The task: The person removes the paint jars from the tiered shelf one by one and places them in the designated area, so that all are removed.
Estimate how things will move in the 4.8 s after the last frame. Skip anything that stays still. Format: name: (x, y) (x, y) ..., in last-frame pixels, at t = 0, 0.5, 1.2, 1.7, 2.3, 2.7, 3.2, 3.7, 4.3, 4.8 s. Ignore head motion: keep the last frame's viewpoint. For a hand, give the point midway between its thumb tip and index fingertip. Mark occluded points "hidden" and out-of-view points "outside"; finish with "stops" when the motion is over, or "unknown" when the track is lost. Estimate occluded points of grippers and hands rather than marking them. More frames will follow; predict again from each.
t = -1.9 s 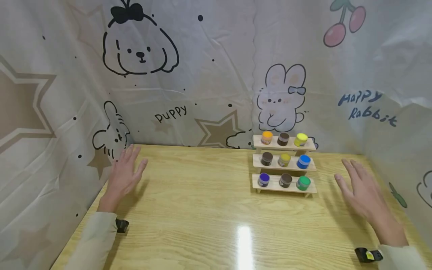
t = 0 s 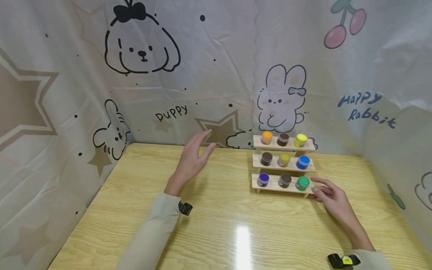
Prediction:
orange paint jar: (267, 137) (267, 137) (267, 137) (267, 137) (267, 137) (263, 136) (249, 140) (231, 148) (215, 152) (212, 157)
left hand: (214, 137) (233, 135) (255, 132) (263, 135) (266, 136) (262, 135) (249, 139) (232, 147) (216, 151) (213, 156)

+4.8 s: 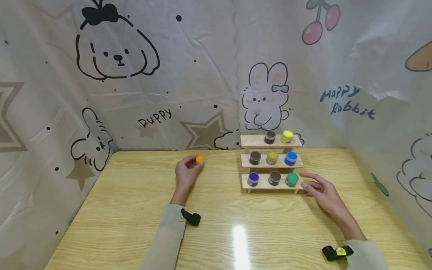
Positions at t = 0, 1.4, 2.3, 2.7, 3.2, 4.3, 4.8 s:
left hand: (201, 158) (197, 154) (219, 152) (232, 148) (248, 138) (267, 133) (269, 134)

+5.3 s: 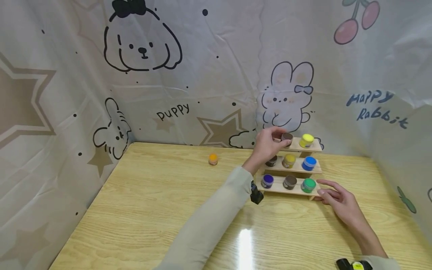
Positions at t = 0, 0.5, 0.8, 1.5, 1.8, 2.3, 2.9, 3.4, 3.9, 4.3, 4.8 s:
dark brown paint jar: (287, 139) (278, 141) (268, 142) (241, 149) (227, 149) (212, 149) (201, 152) (199, 154) (200, 157) stops
left hand: (286, 137) (278, 139) (268, 140) (241, 147) (227, 147) (212, 147) (202, 150) (199, 152) (200, 155) (200, 156) (199, 153)

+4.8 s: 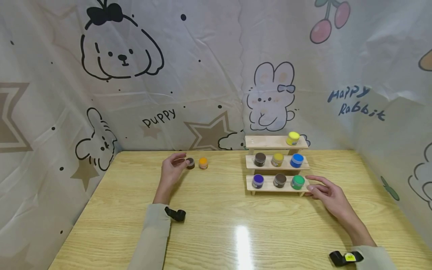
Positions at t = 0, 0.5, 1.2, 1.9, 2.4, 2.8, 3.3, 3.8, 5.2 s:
left hand: (188, 157) (190, 151) (206, 152) (233, 152) (252, 147) (268, 143) (286, 138) (291, 135) (288, 138)

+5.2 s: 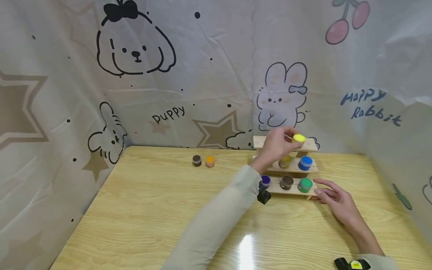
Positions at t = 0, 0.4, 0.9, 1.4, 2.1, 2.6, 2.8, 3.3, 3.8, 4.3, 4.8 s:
bright yellow paint jar: (298, 140) (286, 138) (263, 141) (246, 148) (216, 148) (197, 148) (191, 148) (182, 152) (183, 157) stops
left hand: (297, 140) (285, 137) (261, 139) (245, 147) (216, 148) (197, 147) (190, 147) (184, 150) (183, 155) stops

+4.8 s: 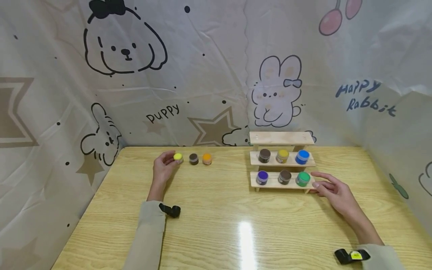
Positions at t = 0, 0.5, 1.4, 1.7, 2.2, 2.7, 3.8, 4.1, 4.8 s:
dark brown paint jar: (264, 155) (264, 155) (264, 155) (264, 155) (264, 155) (264, 155) (264, 156) (262, 156) (244, 161)
left hand: (179, 156) (178, 147) (207, 149) (217, 151) (233, 154) (252, 154) (263, 153) (260, 154) (242, 158)

